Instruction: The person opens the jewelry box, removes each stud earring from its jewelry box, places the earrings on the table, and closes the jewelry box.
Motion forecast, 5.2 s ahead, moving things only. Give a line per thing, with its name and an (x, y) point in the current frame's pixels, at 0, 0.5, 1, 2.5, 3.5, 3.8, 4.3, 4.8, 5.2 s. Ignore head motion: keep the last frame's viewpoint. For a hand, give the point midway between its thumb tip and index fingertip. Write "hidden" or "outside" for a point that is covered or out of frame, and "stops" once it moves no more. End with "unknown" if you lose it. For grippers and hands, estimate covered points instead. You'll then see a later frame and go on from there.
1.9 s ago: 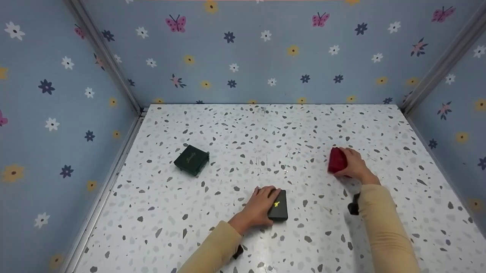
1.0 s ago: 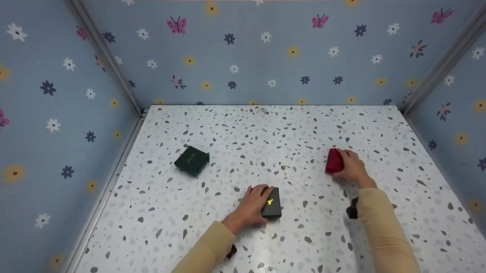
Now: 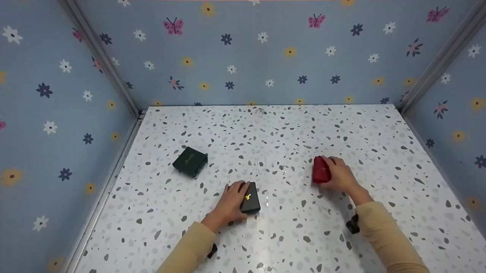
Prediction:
dark green jewelry box: (248, 198) (236, 197) (223, 198) (194, 195) (183, 195) stops
red jewelry box base: (322, 175) (315, 185) (303, 195) (275, 211) stops
red jewelry box lid: (324, 168) (317, 178) (305, 188) (277, 204) stops
left hand: (243, 194) (232, 193) (219, 194) (191, 191) (180, 191) (179, 190) (181, 187) (190, 183) (204, 181)
right hand: (316, 166) (308, 177) (295, 186) (268, 203) stops

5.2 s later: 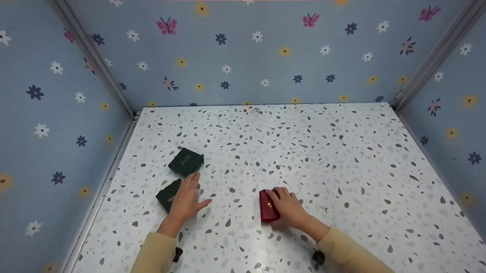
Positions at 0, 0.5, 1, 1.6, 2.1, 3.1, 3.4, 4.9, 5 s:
left hand: (200, 182) (216, 183) (232, 189) (245, 198) (252, 201) (257, 201) stops

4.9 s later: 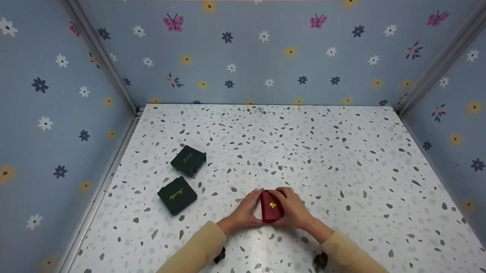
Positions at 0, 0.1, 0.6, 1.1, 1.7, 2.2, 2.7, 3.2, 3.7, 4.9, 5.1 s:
red jewelry box lid: hidden (275, 205) (275, 204) (275, 204) (275, 204) (276, 204) (276, 204) (277, 203) (280, 201) (306, 200) (307, 201)

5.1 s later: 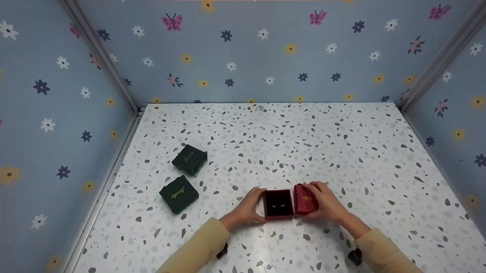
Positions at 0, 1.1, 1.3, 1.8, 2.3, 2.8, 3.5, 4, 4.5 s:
right hand: (297, 197) (296, 197) (296, 196) (290, 191) (281, 190) (276, 194) (275, 200) stops

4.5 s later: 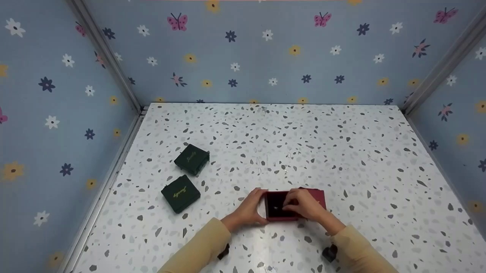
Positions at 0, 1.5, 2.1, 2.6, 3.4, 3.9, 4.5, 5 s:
small stud earring: (283, 209) (283, 208) (284, 207) (284, 208) (283, 203) (283, 197) (288, 188) (292, 179)
right hand: (277, 204) (278, 203) (279, 203) (279, 203) (278, 200) (279, 194) (283, 184) (287, 174)

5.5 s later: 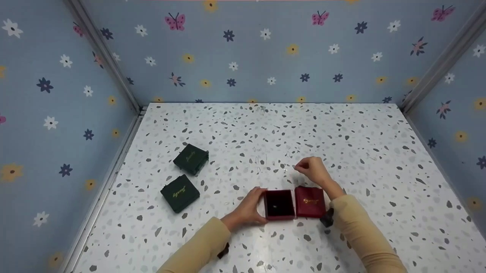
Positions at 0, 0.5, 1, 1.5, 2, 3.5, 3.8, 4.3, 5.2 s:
right hand: (289, 165) (291, 160) (292, 160) (291, 161) (291, 161) (294, 159) (292, 162) (285, 169) (274, 185)

